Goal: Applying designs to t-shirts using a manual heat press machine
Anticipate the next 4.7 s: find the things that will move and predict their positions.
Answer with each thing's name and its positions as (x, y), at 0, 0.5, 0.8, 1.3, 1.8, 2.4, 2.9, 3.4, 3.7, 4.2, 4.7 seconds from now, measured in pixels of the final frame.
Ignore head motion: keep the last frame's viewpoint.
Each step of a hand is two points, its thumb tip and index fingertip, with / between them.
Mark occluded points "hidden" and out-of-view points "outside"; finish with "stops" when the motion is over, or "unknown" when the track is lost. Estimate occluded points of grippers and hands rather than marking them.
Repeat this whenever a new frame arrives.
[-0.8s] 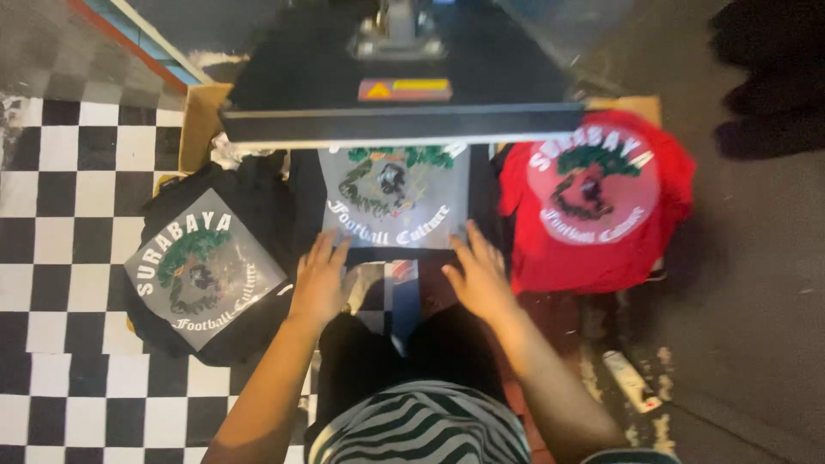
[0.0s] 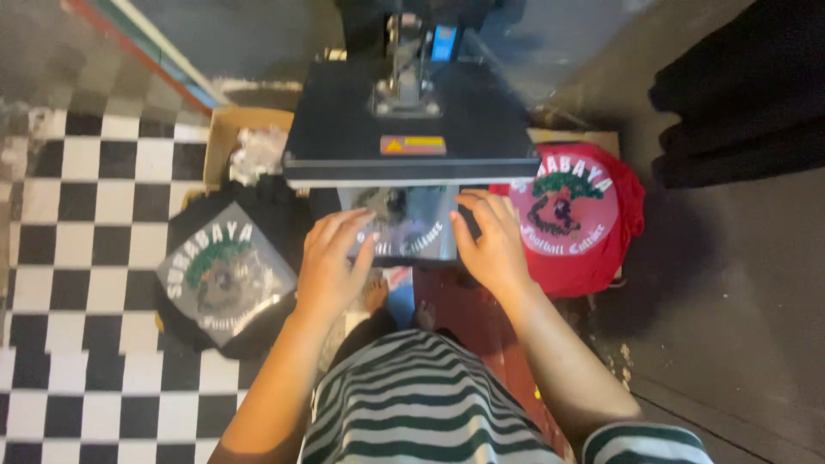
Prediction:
black heat press top plate with lever handle: (407, 113) (408, 114) (407, 121) (416, 127) (404, 172) stops
left hand: (373, 237)/(373, 215) outside outside outside (388, 254)/(391, 251) (392, 252)/(395, 256) (390, 261)/(396, 254) (391, 253)/(398, 250) (391, 254)/(395, 246) stops
right hand: (455, 215)/(458, 202) outside outside outside (418, 254)/(418, 247) (414, 255)/(412, 253) stops

